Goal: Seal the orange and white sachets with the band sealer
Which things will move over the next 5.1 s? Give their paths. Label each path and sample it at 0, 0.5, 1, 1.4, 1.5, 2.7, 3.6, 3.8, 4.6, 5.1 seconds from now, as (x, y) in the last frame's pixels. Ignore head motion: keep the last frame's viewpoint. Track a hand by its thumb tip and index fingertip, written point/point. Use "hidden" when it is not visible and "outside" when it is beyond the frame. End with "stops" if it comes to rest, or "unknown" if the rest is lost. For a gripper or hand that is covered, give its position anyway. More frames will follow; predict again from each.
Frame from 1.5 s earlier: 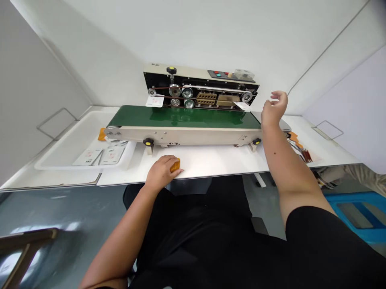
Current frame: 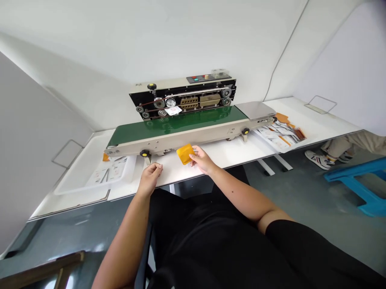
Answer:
orange sachet: (185, 153) (206, 124) (226, 100) (213, 102) (213, 102) (213, 102) (213, 102) (213, 102) hidden hidden
left hand: (162, 165)/(161, 171) (171, 170)/(165, 176) (161, 165)/(161, 171) (161, 166)/(161, 172) (160, 166)/(161, 171) (237, 237)/(231, 238) (197, 186)/(200, 174) (203, 156)/(201, 160) (195, 163)/(195, 163) (196, 165)/(191, 148)
right hand: (188, 153)/(190, 150) (211, 125)/(211, 121) (230, 99)/(233, 98) (205, 164)/(199, 160) (204, 166)/(200, 162) (203, 164)/(199, 158) (281, 131)/(290, 128) (281, 132)/(288, 127) (305, 117)/(308, 111) (202, 157)/(193, 149)

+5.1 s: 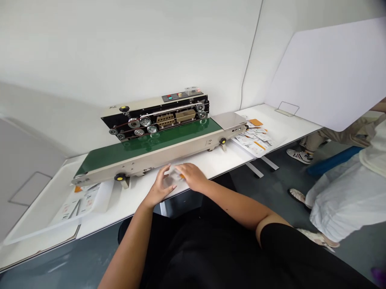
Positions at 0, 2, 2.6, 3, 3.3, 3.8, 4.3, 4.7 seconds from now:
orange sachet: hidden (183, 178) (182, 178) (183, 180) (184, 179) (184, 179) (162, 176) (172, 174)
left hand: (177, 184)/(172, 166) (182, 183)/(182, 171) (183, 183)/(180, 173) (175, 180)/(177, 172) (177, 180)/(176, 168) (178, 179)/(179, 173) (158, 180)/(161, 177) (165, 184)/(169, 181)
right hand: (184, 174)/(175, 167) (255, 121)/(253, 122) (207, 162)/(198, 157) (197, 176)/(192, 167) (197, 176)/(192, 168) (197, 175)/(192, 168) (198, 171)/(195, 165) (177, 179)/(176, 172)

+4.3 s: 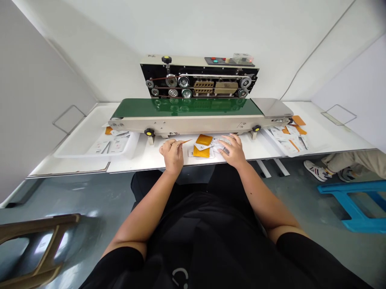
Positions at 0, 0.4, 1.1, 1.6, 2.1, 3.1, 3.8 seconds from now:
orange sachet: (184, 142) (194, 143) (253, 109) (257, 101) (246, 91) (211, 91) (211, 91)
orange sachet: (204, 140) (204, 140) (204, 140) (204, 140) (204, 140) (196, 143) (197, 149)
left hand: (181, 144)/(184, 143) (188, 150)/(191, 149) (192, 151)/(196, 147) (192, 151)/(196, 150) (194, 152)/(197, 149) (198, 154)/(200, 147) (193, 150)/(196, 148)
right hand: (220, 149)/(217, 142) (200, 149)/(199, 142) (259, 112)/(261, 113) (257, 98)/(265, 87) (256, 82)/(261, 79) (203, 156)/(200, 145) (204, 156)/(201, 146)

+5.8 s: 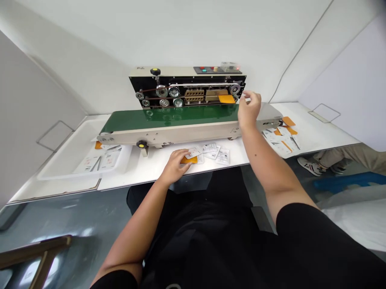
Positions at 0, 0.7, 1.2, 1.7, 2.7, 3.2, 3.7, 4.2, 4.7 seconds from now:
orange sachet: (189, 160) (184, 162) (191, 158) (190, 158) (222, 118) (235, 100) stops
white sachet: (194, 152) (195, 160) (255, 102) (234, 102) (197, 102) stops
white sachet: hidden hidden (198, 159) (198, 159) (198, 159) (195, 157) (194, 157) (189, 160) (209, 139)
left hand: (191, 162)/(191, 154) (186, 163)/(192, 158) (189, 164)/(193, 155) (187, 159)/(191, 156) (194, 166)/(195, 152) (188, 166)/(192, 157) (186, 165)/(191, 158) (184, 160)/(187, 162) (186, 159)/(187, 154)

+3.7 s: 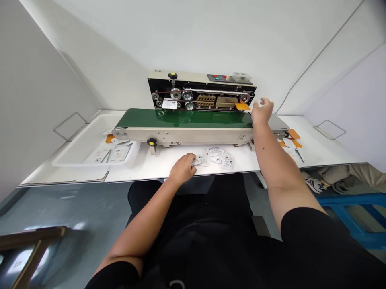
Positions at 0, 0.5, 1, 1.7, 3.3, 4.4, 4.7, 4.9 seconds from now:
white sachet: (200, 160) (196, 161) (218, 144) (242, 108) (133, 114) stops
white sachet: hidden hidden hidden (212, 152) (212, 152) (200, 157) (208, 145) (257, 111)
left hand: (191, 167)/(196, 161) (190, 162)/(193, 164) (192, 161)/(193, 156) (201, 176)/(202, 159) (196, 168)/(199, 161) (197, 164)/(198, 155) (196, 165)/(195, 151) (199, 168)/(199, 154)
right hand: (254, 105)/(255, 102) (198, 160)/(196, 153) (220, 144)/(221, 143) (252, 110)/(253, 106) (253, 109)/(247, 109) (207, 155)/(200, 156) (220, 141)/(217, 142) (262, 114)/(260, 115)

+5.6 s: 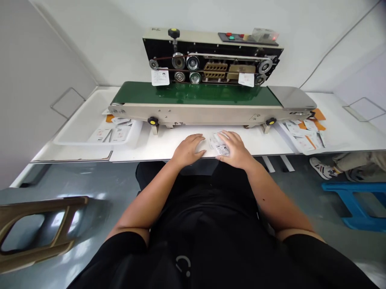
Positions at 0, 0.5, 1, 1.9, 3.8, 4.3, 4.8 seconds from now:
white sachet: (216, 142) (208, 148) (232, 132) (259, 76) (170, 73) stops
white sachet: hidden hidden (209, 141) (207, 140) (246, 82) hidden hidden
white sachet: (222, 150) hidden hidden hidden (206, 144) stops
right hand: (216, 158)/(216, 136) (213, 149)/(207, 146) (241, 127)/(234, 130) (276, 70)/(274, 67) (247, 87)/(260, 79) unknown

